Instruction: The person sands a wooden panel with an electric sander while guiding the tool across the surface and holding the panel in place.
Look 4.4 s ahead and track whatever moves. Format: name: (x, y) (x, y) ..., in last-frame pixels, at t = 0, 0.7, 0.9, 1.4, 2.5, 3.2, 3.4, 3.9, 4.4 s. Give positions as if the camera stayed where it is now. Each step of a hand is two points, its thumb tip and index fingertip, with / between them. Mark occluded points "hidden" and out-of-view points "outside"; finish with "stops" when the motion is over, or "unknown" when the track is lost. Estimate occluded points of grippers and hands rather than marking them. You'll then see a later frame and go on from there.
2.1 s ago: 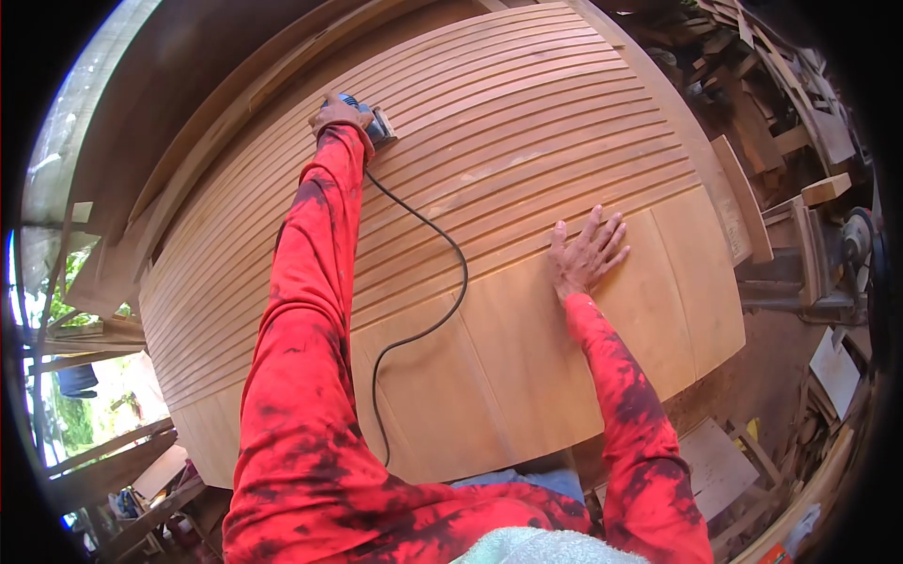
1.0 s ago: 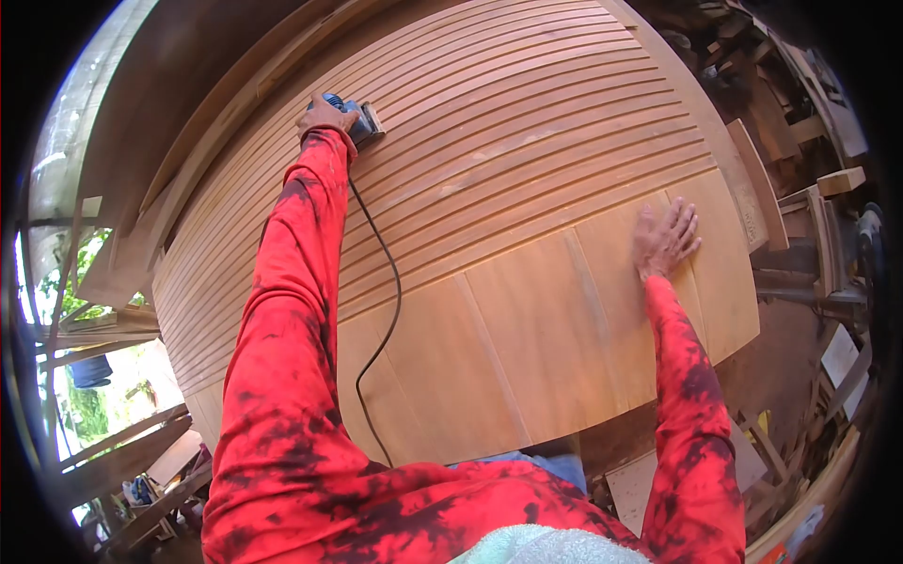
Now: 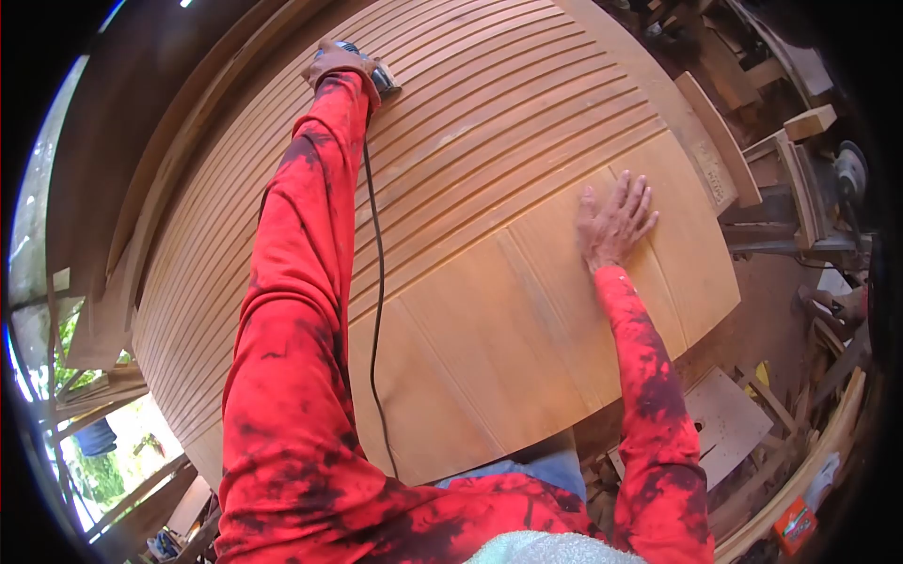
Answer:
blue electric sander: (375, 75) (315, 128) (291, 151) (255, 189) (305, 125) (377, 73) (399, 62) (410, 22) (382, 51)
black power cord: (380, 296) (417, 313) (408, 321) (373, 330) (368, 314) (389, 287) (403, 282) (423, 226) (436, 167)
left hand: (374, 62)/(320, 49) (310, 120)/(267, 111) (288, 144)/(238, 136) (250, 183)/(209, 176) (303, 117)/(261, 102) (372, 65)/(331, 47) (398, 52)/(354, 35) (430, 30)/(365, 9) (468, 234)/(451, 226)

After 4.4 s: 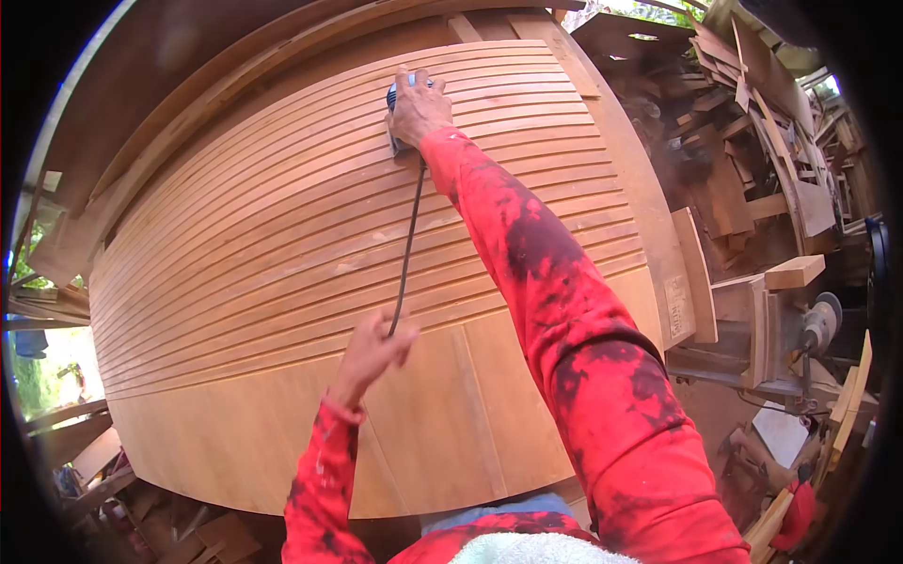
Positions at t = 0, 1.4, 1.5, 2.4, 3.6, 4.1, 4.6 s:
blue electric sander: (401, 110) (571, 96) (575, 96) (551, 102) (568, 102) (577, 99) (550, 101)
black power cord: (408, 254) (501, 340) (503, 341) (511, 353) (510, 344) (512, 350) (521, 357)
left hand: (416, 332)/(404, 315) (390, 548)/(389, 554) (393, 548)/(393, 554) (412, 551)/(408, 558) (435, 552)/(432, 562) (410, 555)/(405, 562) (423, 555)/(416, 559)
right hand: (392, 114)/(404, 70) (558, 86)/(567, 48) (564, 86)/(573, 48) (544, 95)/(548, 55) (557, 94)/(562, 57) (570, 92)/(575, 54) (544, 99)/(546, 54)

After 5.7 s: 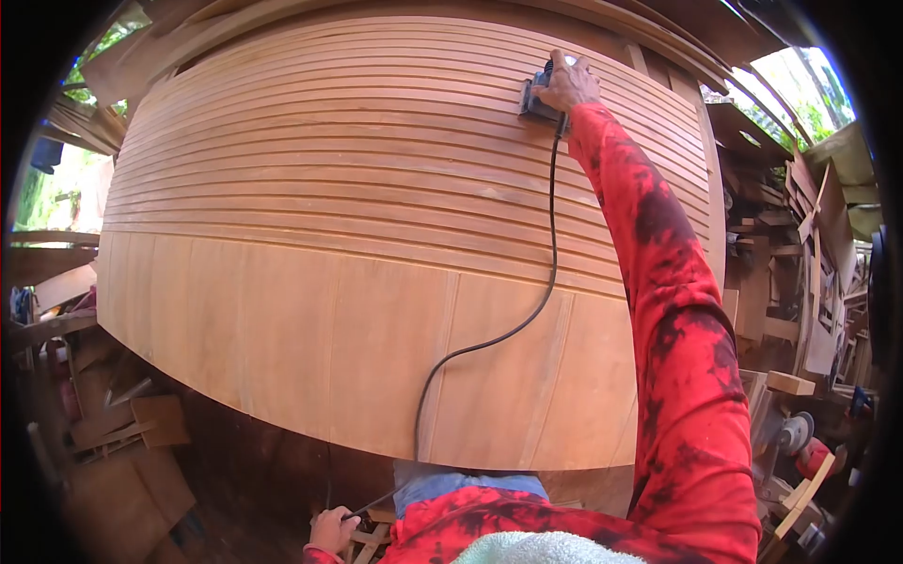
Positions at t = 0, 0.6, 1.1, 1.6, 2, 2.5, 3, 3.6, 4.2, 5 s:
blue electric sander: (543, 96) (534, 87) (514, 77) (598, 105) (615, 109) (592, 96) (507, 72) (419, 57) (538, 69) (597, 90)
black power cord: (494, 340) (545, 342) (338, 247) (449, 296) (500, 296) (512, 308) (498, 318) (434, 303) (468, 302) (511, 310)
left hand: (357, 520)/(351, 520) (391, 533)/(384, 529) (245, 478)/(241, 478) (331, 464)/(327, 463) outside unknown
right hand: (535, 87)/(553, 56) (524, 78)/(538, 41) (508, 73)/(520, 35) (591, 100)/(609, 60) (610, 101)/(628, 62) (584, 86)/(601, 48) (498, 64)/(511, 22) (414, 53)/(422, 17) (529, 69)/(565, 27) (593, 86)/(621, 50)

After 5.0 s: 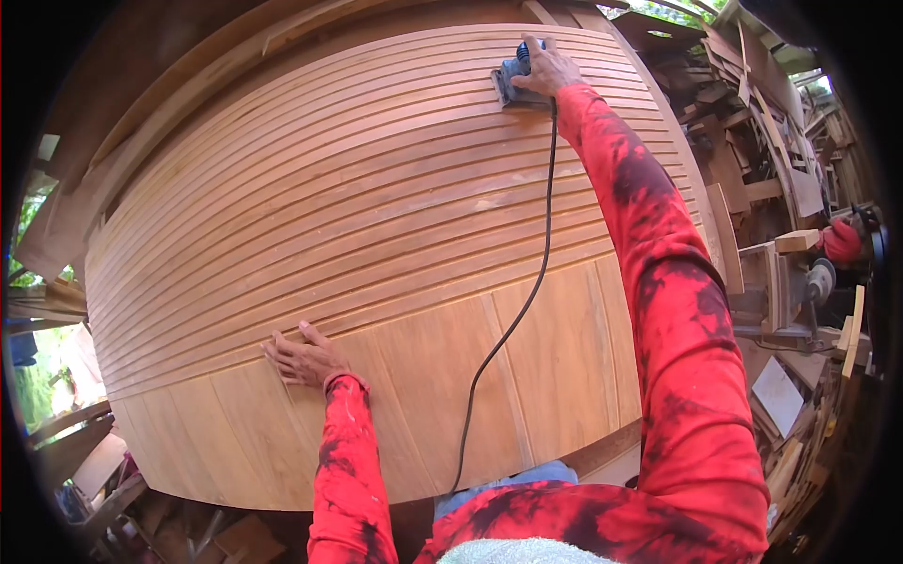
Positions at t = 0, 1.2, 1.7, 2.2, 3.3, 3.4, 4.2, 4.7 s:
blue electric sander: (519, 80) (480, 77) (412, 95) (406, 104) (461, 88) (450, 90) (299, 137) (215, 189)
black power cord: (528, 302) (505, 305) (510, 315) (502, 335) (524, 306) (523, 308) (458, 324) (371, 353)
left hand: (301, 323)/(274, 333) (299, 325)/(272, 334) (295, 326)/(269, 335) (297, 327)/(269, 337) (294, 327)/(268, 335) (293, 328)/(267, 335) (217, 386)/(202, 396) (206, 392)/(192, 403)
right hand: (515, 79)/(526, 34) (472, 71)/(479, 28) (403, 93)/(407, 46) (398, 108)/(396, 59) (456, 86)/(458, 35) (446, 88)/(446, 35) (295, 140)/(284, 84) (210, 187)/(198, 142)

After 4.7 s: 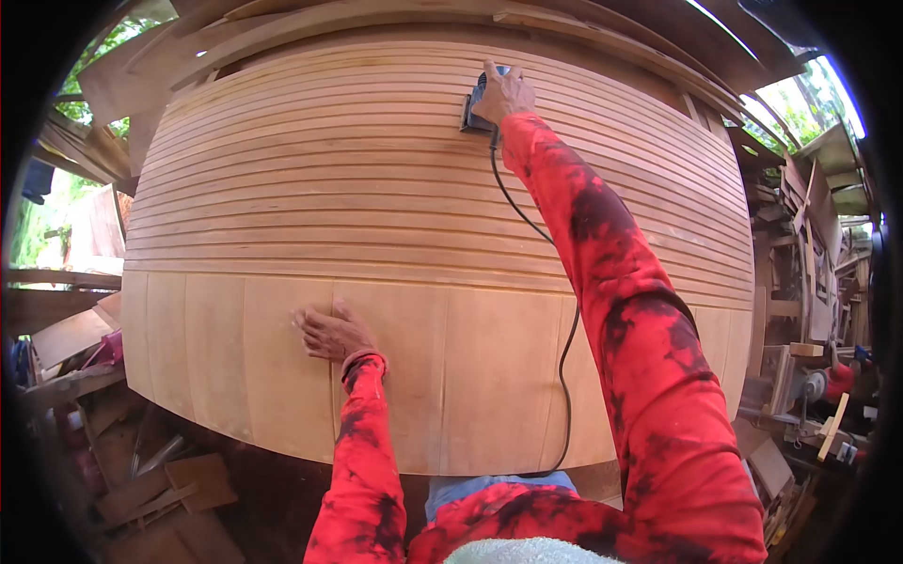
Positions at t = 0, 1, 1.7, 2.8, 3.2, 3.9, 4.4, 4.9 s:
blue electric sander: (480, 107) (417, 100) (531, 108) (644, 143) (656, 149) (642, 142) (624, 130) (620, 130)
black power cord: (576, 317) (464, 320) (489, 311) (595, 309) (608, 319) (620, 301) (644, 311) (538, 319)
left hand: (336, 301)/(306, 307) (336, 299)/(307, 305) (440, 331)/(419, 317) (545, 399)/(534, 384) (540, 419)/(532, 395) (600, 386)/(589, 359) (644, 360)/(634, 354) (471, 533)/(463, 538)
right hand: (477, 102)/(488, 58) (419, 72)/(426, 50) (531, 105)/(543, 63) (646, 139)/(657, 99) (658, 145)/(668, 106) (644, 138)/(651, 99) (626, 123)/(632, 82) (619, 121)/(623, 79)

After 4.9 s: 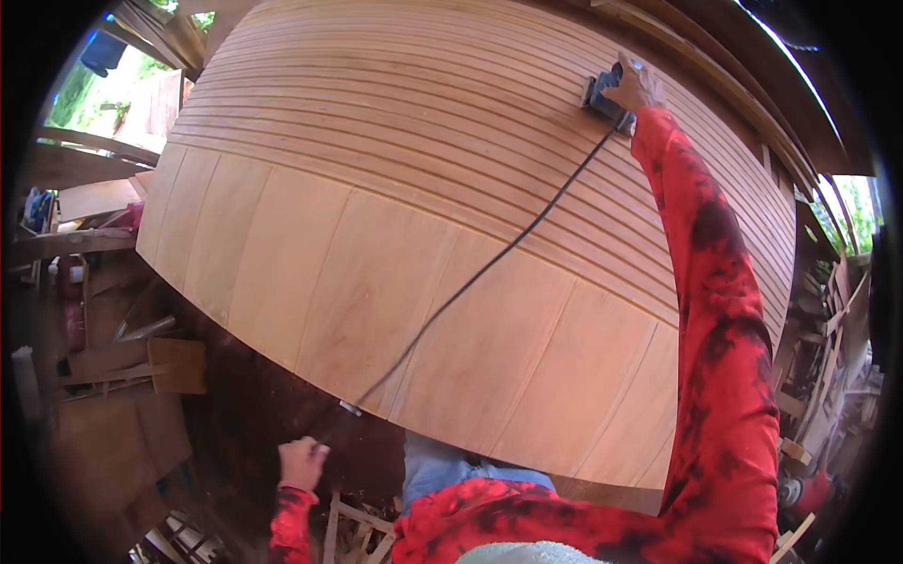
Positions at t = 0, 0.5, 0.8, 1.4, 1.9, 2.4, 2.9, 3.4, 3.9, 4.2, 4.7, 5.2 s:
blue electric sander: (607, 99) (611, 91) (613, 85) (584, 60) (520, 44) (483, 39) (593, 81) (649, 117) (598, 89) (556, 74) (503, 50) (440, 35)
black power cord: (480, 272) (387, 246) (416, 235) (435, 253) (429, 245) (380, 255) (432, 256) (448, 254) (442, 258) (440, 255) (435, 247) (419, 235)
left hand: (326, 451)/(318, 453) (128, 351)/(147, 346) (180, 243)/(180, 255) (203, 247)/(194, 265) (215, 243)/(205, 260) (210, 244)/(201, 261) stops
right hand: (605, 88)/(617, 50) (613, 86)/(628, 48) (614, 79)/(632, 41) (583, 52)/(601, 14) (515, 21)/outside (490, 20)/outside (584, 80)/(608, 38) (641, 110)/(667, 75) (583, 82)/(614, 48) (540, 68)/(565, 31) (482, 46)/(510, 19) (447, 18)/(455, 3)

